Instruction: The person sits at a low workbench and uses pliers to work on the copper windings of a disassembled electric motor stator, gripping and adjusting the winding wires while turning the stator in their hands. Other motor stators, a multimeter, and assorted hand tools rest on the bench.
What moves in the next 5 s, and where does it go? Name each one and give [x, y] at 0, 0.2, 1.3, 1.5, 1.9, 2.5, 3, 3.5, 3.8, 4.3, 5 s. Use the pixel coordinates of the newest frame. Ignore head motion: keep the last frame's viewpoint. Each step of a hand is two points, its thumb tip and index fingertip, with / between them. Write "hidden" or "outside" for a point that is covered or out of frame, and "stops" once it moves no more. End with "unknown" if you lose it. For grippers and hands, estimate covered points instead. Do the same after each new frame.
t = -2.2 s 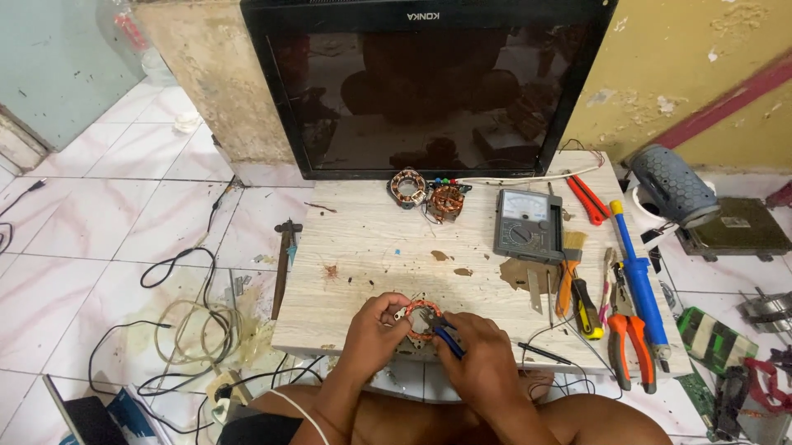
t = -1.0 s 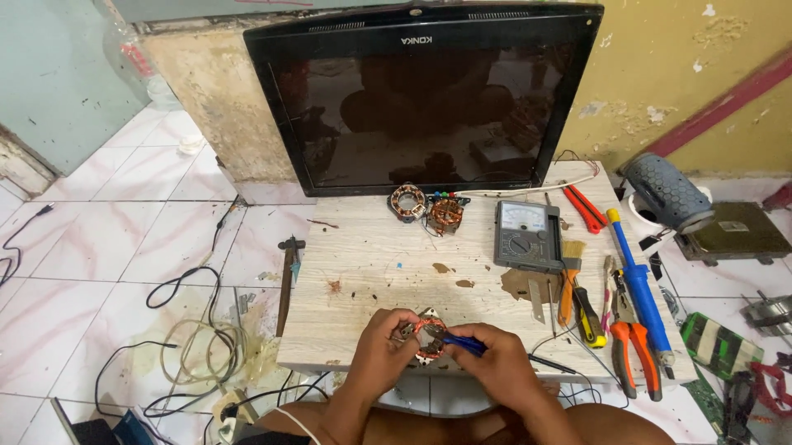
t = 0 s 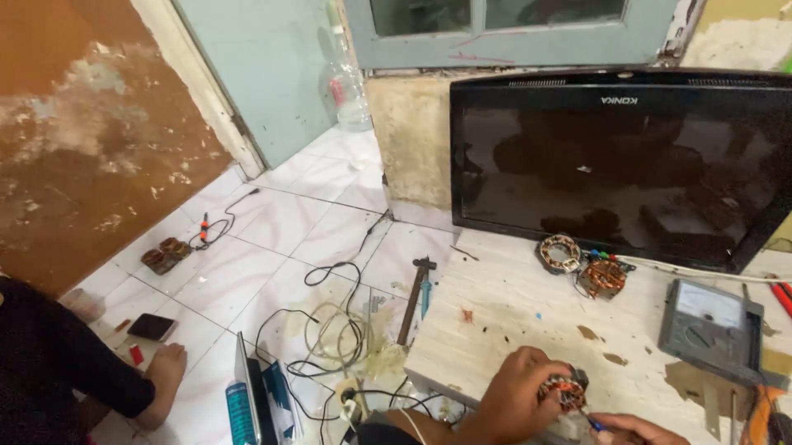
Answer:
square motor stator with bright copper windings: [563, 392] [551, 401] [554, 398] [554, 400] [558, 401] [557, 402] [556, 407] [554, 390] [556, 399] stops
small blue-handled cutting pliers: [595, 424] [598, 417] [598, 431] [597, 435] outside outside outside outside [627, 432] [628, 426] [621, 425]
left hand: [552, 398]/[564, 373] [542, 406]/[558, 384] [545, 412]/[548, 409] [544, 410]/[546, 404] [544, 415]/[548, 407] [544, 417]/[548, 411] [549, 428]/[565, 397] [551, 394]/[556, 368] [550, 392]/[555, 375] [546, 398]/[549, 376] [541, 392]/[549, 384]
right hand: [604, 436]/[593, 419] [611, 439]/[603, 425] outside/[592, 416] outside/[593, 417] outside outside outside outside [630, 434]/[617, 432] [620, 436]/[615, 396] [617, 437]/[617, 395]

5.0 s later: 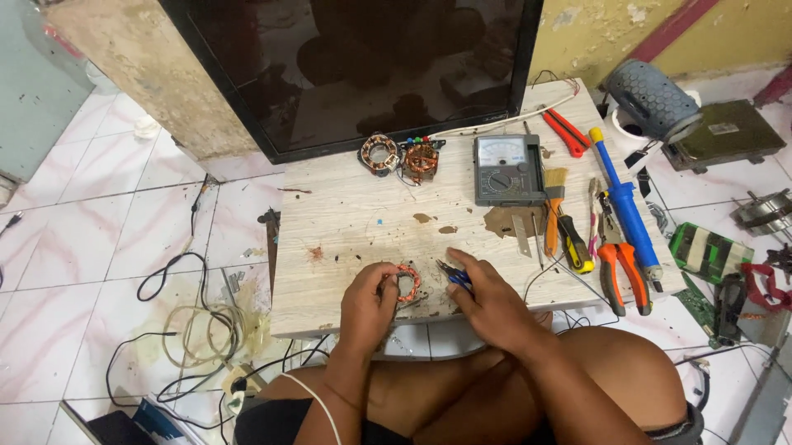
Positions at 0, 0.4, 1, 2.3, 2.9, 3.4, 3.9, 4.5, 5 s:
square motor stator with bright copper windings: [403, 284] [416, 295] [420, 301] [420, 297] [420, 298] [419, 303] [415, 302] [416, 285] [418, 286]
small blue-handled cutting pliers: [457, 276] [458, 278] [464, 279] [464, 296] [464, 284] [496, 243] [479, 261] [481, 257] [462, 287]
left hand: [392, 281]/[397, 271] [407, 284]/[411, 269] [443, 317]/[422, 287] [441, 315]/[430, 298] [441, 315]/[425, 293] [440, 317]/[425, 279] [430, 334]/[418, 268] [437, 307]/[407, 261] [435, 308]/[427, 277]
right hand: [454, 287]/[450, 253] [448, 293]/[451, 263] [456, 292]/[456, 282] [463, 307]/[460, 297] [464, 291]/[462, 297] [498, 257]/[487, 248] [477, 273]/[467, 241] [471, 270]/[474, 247] [460, 303]/[457, 277]

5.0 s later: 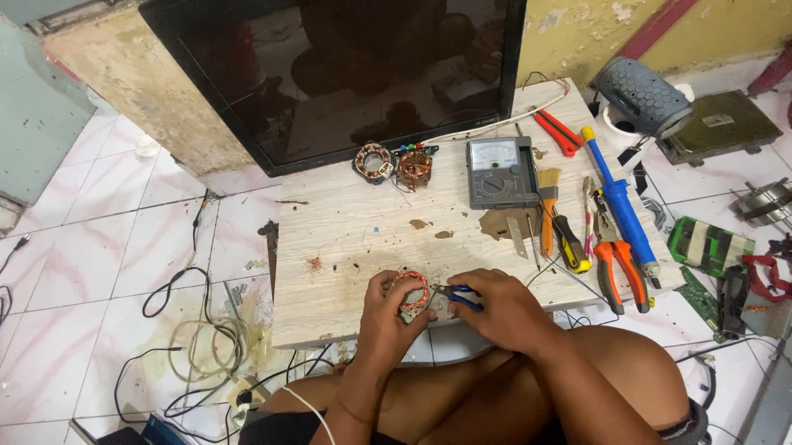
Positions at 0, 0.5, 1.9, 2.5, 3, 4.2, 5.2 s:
small blue-handled cutting pliers: [458, 294] [452, 296] [449, 295] [447, 298] [447, 295] [467, 266] [457, 277]
left hand: [432, 316]/[423, 285] [430, 316]/[414, 277] [420, 311]/[419, 290] [423, 312]/[420, 292] [424, 315]/[419, 294] [410, 297]/[406, 275] [420, 303]/[427, 285]
right hand: [456, 310]/[452, 284] [449, 309]/[447, 292] [441, 301]/[441, 282] [444, 306]/[443, 289] [443, 307]/[444, 291] [459, 278]/[462, 251] [445, 290]/[450, 264]

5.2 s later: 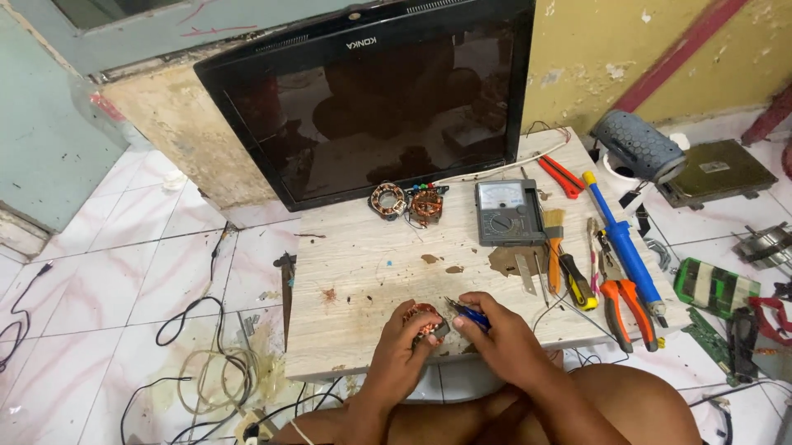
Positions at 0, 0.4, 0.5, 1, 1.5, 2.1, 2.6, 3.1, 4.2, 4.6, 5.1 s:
small blue-handled cutting pliers: [469, 314] [464, 322] [463, 329] [460, 335] [456, 339] [461, 339] [461, 337] [460, 332] [461, 332] [473, 328] [473, 324]
left hand: [433, 339]/[440, 321] [439, 345]/[439, 322] [432, 343]/[431, 316] [432, 342]/[427, 315] [435, 348]/[433, 321] [436, 345]/[434, 320] [431, 340]/[427, 315] [433, 336]/[420, 312] [446, 336]/[424, 301] [446, 335]/[428, 310] [450, 326]/[434, 307]
right hand: [458, 327]/[463, 302] [456, 338]/[460, 313] [456, 342]/[458, 318] [453, 348]/[450, 322] [444, 353]/[444, 327] [456, 351]/[452, 326] [454, 349]/[452, 328] [450, 341]/[453, 330] [449, 342]/[451, 330] [465, 339]/[467, 330] [467, 335]/[469, 331]

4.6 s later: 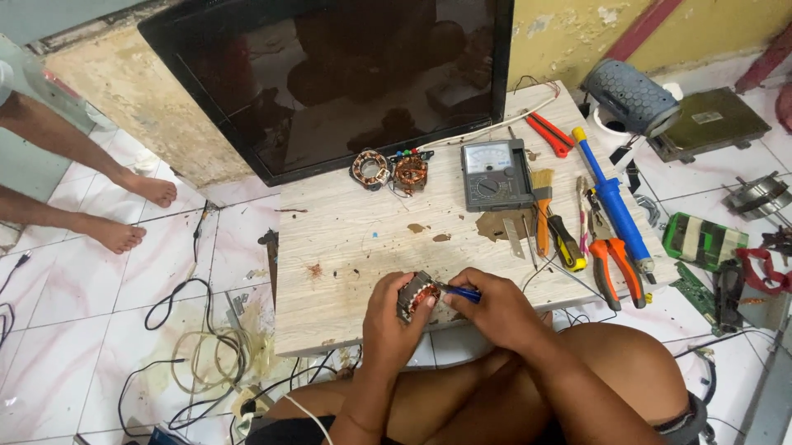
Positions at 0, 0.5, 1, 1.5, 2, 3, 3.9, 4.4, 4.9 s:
small blue-handled cutting pliers: [459, 292] [459, 287] [461, 291] [463, 293] [468, 293] [466, 295] [489, 267] [492, 263] [471, 273]
left hand: [431, 301]/[412, 277] [436, 291]/[419, 272] [440, 299]/[420, 274] [429, 303]/[420, 275] [428, 304]/[419, 274] [428, 310]/[423, 275] [433, 308]/[426, 275] [442, 298]/[427, 271] [420, 301]/[417, 281]
right hand: [452, 303]/[453, 294] [453, 299]/[455, 295] [454, 297]/[454, 294] [454, 300]/[456, 295] [458, 307]/[460, 297] [455, 306]/[458, 303] [475, 276]/[481, 276] [479, 269]/[482, 262] [458, 283]/[458, 267]

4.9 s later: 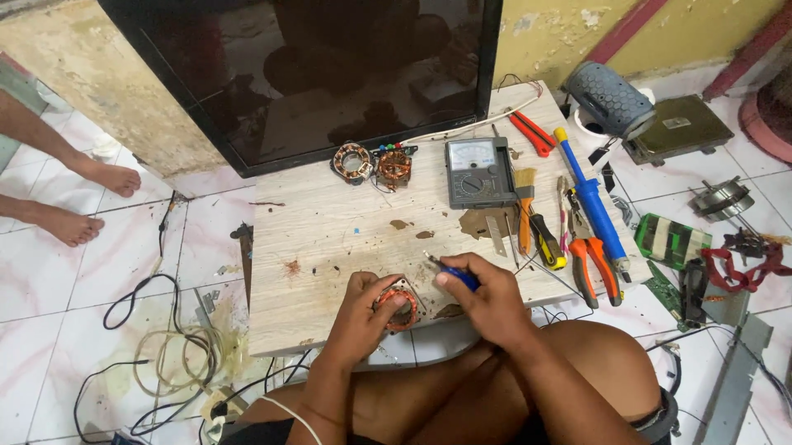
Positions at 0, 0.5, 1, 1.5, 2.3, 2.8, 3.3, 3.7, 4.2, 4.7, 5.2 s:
square motor stator with bright copper windings: [397, 307] [405, 297] [401, 299] [397, 297] [397, 299] [396, 299] [396, 295] [391, 285] stops
small blue-handled cutting pliers: [454, 272] [449, 279] [469, 270] [456, 272] [472, 267] [472, 267] [472, 267] [472, 267] [460, 274] [446, 282] [423, 335]
left hand: [402, 300]/[398, 279] [433, 313]/[402, 268] [413, 318]/[403, 266] [416, 320]/[393, 267] [414, 323]/[393, 269] [414, 323]/[394, 274] [413, 316]/[404, 299] [404, 308]/[409, 296] [395, 304]/[395, 299] [375, 320]/[379, 319] [378, 329]/[370, 328]
right hand: [441, 282]/[441, 265] [435, 289]/[434, 272] [462, 279]/[467, 263] [446, 286]/[446, 258] [430, 298]/[427, 290] [427, 299]/[419, 292] [424, 306]/[418, 300] [415, 316]/[410, 311] [473, 275]/[474, 249] [452, 281]/[451, 281] [419, 312]/[420, 335]

